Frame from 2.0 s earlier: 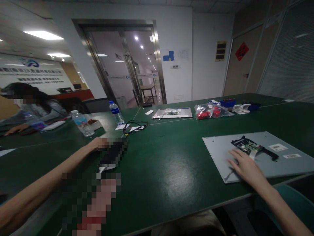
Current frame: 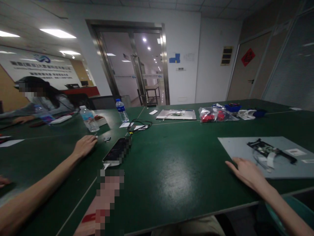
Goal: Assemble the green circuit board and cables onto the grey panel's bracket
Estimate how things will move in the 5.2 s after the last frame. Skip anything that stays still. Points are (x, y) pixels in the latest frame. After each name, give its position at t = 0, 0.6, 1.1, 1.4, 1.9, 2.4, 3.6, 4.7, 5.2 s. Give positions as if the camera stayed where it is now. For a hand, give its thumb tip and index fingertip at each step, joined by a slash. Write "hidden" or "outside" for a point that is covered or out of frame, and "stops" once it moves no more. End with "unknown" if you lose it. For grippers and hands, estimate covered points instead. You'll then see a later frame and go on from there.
grey metal panel: (267, 157) (193, 188) (192, 188) (187, 186) (186, 185) (186, 180) stops
green circuit board in black bracket: (265, 148) (188, 169) (188, 169) (187, 169) (186, 167) (183, 163) (184, 167) stops
long grey cable: (256, 161) (160, 205) (167, 182) (166, 182) (167, 176) (167, 168) stops
white flat ribbon cable: (271, 159) (178, 202) (178, 197) (177, 193) (175, 192) (177, 180) (180, 180) (183, 181) (183, 181)
left hand: (108, 139)/(113, 140) (166, 200)/(170, 194) (170, 226)/(169, 188) (166, 221)/(163, 185) (171, 207)/(168, 181) (174, 193)/(178, 185) (178, 192)/(180, 191) (179, 195)/(184, 190) (179, 195)/(184, 190)
right hand: (227, 163)/(233, 163) (188, 221)/(180, 190) (224, 222)/(219, 180) (219, 213)/(214, 176) (210, 194)/(205, 167) (199, 182)/(199, 182) (199, 191)/(198, 188) (211, 183)/(201, 180) (214, 189)/(217, 199)

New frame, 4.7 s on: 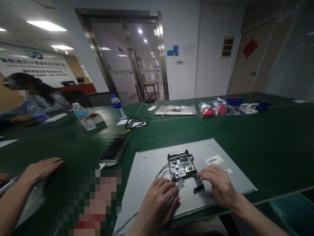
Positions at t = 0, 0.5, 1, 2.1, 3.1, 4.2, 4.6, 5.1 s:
white flat ribbon cable: (180, 184) (180, 185) (180, 184) (179, 185) (180, 182) (183, 179) stops
left hand: (176, 198)/(182, 192) (176, 198)/(181, 192) (176, 197)/(182, 193) (176, 197)/(181, 193) (178, 201)/(183, 199) (184, 215)/(189, 197) (184, 216)/(189, 198) (187, 216)/(188, 198)
right hand: (211, 184)/(200, 181) (214, 192)/(217, 201) (214, 181)/(215, 195) (186, 197)/(180, 186) (188, 190)/(182, 173) (189, 189)/(181, 171) (189, 189)/(181, 172) (188, 191)/(181, 183)

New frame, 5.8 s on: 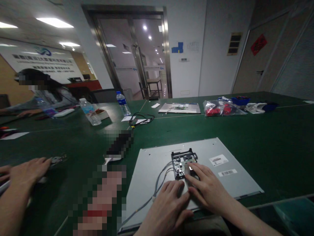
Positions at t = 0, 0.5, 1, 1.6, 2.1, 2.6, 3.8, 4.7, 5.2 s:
long grey cable: (155, 195) (155, 195) (155, 195) (155, 195) (166, 169) (164, 171) hidden (170, 171) (171, 170)
white flat ribbon cable: (187, 176) (186, 178) (184, 183) stops
left hand: (191, 212)/(192, 197) (187, 210)/(192, 192) (175, 192)/(178, 185) (173, 187)/(178, 183) (168, 185)/(175, 178) (172, 192)/(182, 185) unknown

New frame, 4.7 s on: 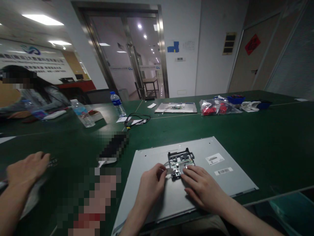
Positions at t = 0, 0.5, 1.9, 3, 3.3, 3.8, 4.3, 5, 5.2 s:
left hand: (166, 172)/(167, 173) (166, 174)/(168, 175) (165, 185)/(165, 182) (167, 183)/(171, 176) (168, 183)/(173, 173) (169, 183)/(174, 172) (169, 183)/(174, 172) (166, 181)/(168, 179) (167, 183)/(168, 181)

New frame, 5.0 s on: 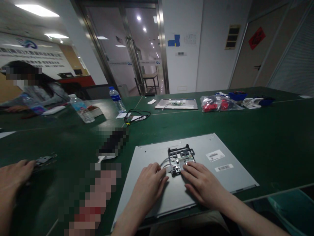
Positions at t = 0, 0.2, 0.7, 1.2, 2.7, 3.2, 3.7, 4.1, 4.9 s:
left hand: (165, 177)/(167, 175) (166, 178)/(167, 177) (167, 179)/(169, 174) (167, 179)/(174, 169) (165, 180)/(173, 166) (163, 177)/(166, 176) (164, 179)/(166, 177) (163, 178)/(167, 176) (165, 181)/(169, 177)

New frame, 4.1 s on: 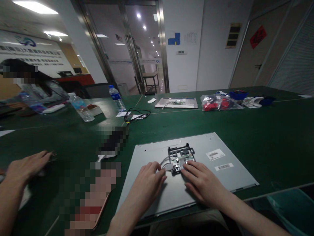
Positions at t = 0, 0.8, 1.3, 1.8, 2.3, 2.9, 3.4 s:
long grey cable: (163, 165) (164, 164) (164, 164) (164, 164) (149, 190) stops
left hand: (163, 177)/(166, 175) (165, 180)/(169, 176) (164, 179)/(168, 172) (164, 179)/(169, 172) (179, 184)/(185, 178) (182, 188)/(190, 181) (184, 189)/(190, 182)

